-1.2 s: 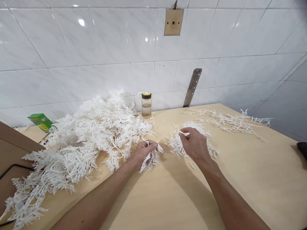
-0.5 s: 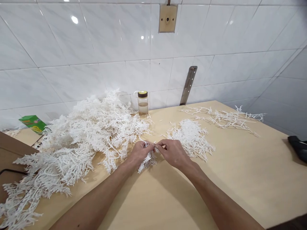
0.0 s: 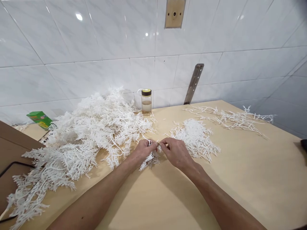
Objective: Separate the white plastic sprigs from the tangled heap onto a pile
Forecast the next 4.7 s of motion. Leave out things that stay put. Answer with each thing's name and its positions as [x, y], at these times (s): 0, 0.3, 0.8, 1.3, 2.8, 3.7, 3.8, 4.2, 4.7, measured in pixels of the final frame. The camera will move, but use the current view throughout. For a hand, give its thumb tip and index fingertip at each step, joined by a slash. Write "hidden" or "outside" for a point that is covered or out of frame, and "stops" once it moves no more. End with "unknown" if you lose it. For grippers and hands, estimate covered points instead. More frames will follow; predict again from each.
right hand: [162, 144]/[160, 146] [162, 145]/[161, 149] [161, 143]/[160, 146] [162, 145]/[160, 149] [160, 144]/[159, 146] [160, 143]/[161, 148] [160, 143]/[162, 148] [161, 143]/[162, 147] [161, 146]/[165, 150]

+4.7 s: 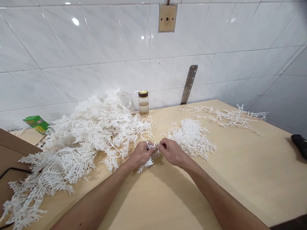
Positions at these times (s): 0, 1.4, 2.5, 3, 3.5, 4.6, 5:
white plastic branch with sprigs: [149, 160] [146, 158] [146, 158] [146, 159] [145, 156] [144, 157] [142, 155]
left hand: [161, 148]/[153, 153] [158, 145]/[154, 150] [157, 148]/[153, 151] [157, 149]/[153, 152] [153, 142]/[149, 147] [156, 144]/[150, 149] unknown
right hand: [159, 146]/[163, 150] [157, 144]/[155, 147] [157, 149]/[159, 153] [159, 151]/[160, 154] [162, 148]/[163, 150] [154, 146]/[155, 149] [152, 151]/[154, 155]

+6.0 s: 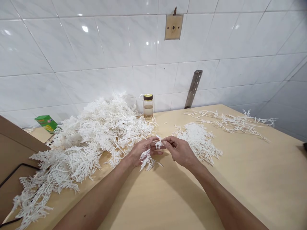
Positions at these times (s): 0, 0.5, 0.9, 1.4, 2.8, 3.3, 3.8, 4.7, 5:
left hand: [155, 139]/[161, 139] [161, 141]/[166, 136] [155, 141]/[159, 138] [155, 138]/[156, 145] [162, 142]/[157, 148] [160, 143]/[156, 149] [161, 142]/[158, 146] [163, 144]/[158, 148] [164, 146]/[159, 151]
right hand: [164, 142]/[162, 145] [161, 143]/[163, 142] [169, 142]/[168, 139] [167, 144]/[165, 144] [163, 141]/[164, 147] [164, 144]/[165, 149] [164, 145]/[164, 152] [165, 144]/[162, 146] [166, 142]/[163, 144]

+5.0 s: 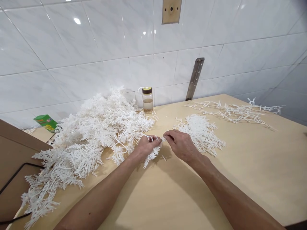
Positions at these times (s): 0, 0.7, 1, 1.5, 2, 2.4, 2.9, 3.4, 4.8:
white plastic branch with sprigs: [153, 153] [153, 152] [155, 155] [159, 158] [159, 157] [157, 155] [158, 155] [158, 156] [157, 153]
left hand: [165, 139]/[160, 145] [163, 141]/[161, 143] [165, 141]/[163, 145] [162, 141]/[162, 143] [162, 141]/[161, 143] [160, 138]/[159, 141] [162, 139]/[161, 139] [164, 140]/[162, 145] [161, 137]/[160, 139]
right hand: [167, 136]/[164, 138] [168, 137]/[164, 139] [168, 136]/[164, 139] [166, 135]/[166, 135] [166, 139]/[166, 143] [188, 127]/[186, 124] [166, 138]/[165, 142] [170, 137]/[168, 140] [161, 141]/[161, 143]

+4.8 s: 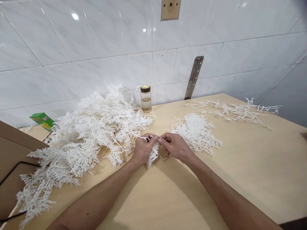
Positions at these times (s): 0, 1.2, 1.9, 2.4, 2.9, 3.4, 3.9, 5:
white plastic branch with sprigs: [153, 153] [154, 151] [154, 152] [155, 154] [153, 149] [152, 149] [156, 152] [157, 147]
right hand: [158, 140]/[158, 143] [157, 140]/[157, 143] [159, 141]/[158, 143] [159, 141]/[159, 144] [181, 128]/[180, 125] [161, 138]/[159, 140] [163, 138]/[162, 140] [160, 143]/[160, 142]

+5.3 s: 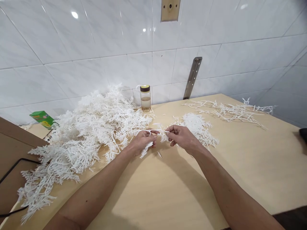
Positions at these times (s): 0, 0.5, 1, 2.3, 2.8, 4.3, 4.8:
white plastic branch with sprigs: [154, 140] [160, 139] [153, 141] [147, 140] [147, 140] [145, 146] [147, 149]
left hand: [161, 136]/[160, 135] [162, 136]/[161, 142] [149, 139]/[150, 141] [158, 132]/[154, 135] [159, 135]/[156, 138] [155, 130]/[152, 130] [156, 131]/[152, 136]
right hand: [165, 134]/[165, 134] [170, 128]/[170, 128] [158, 138]/[160, 138] [158, 135]/[156, 135] [161, 133]/[160, 129] [158, 133]/[157, 133] [160, 129]/[160, 133]

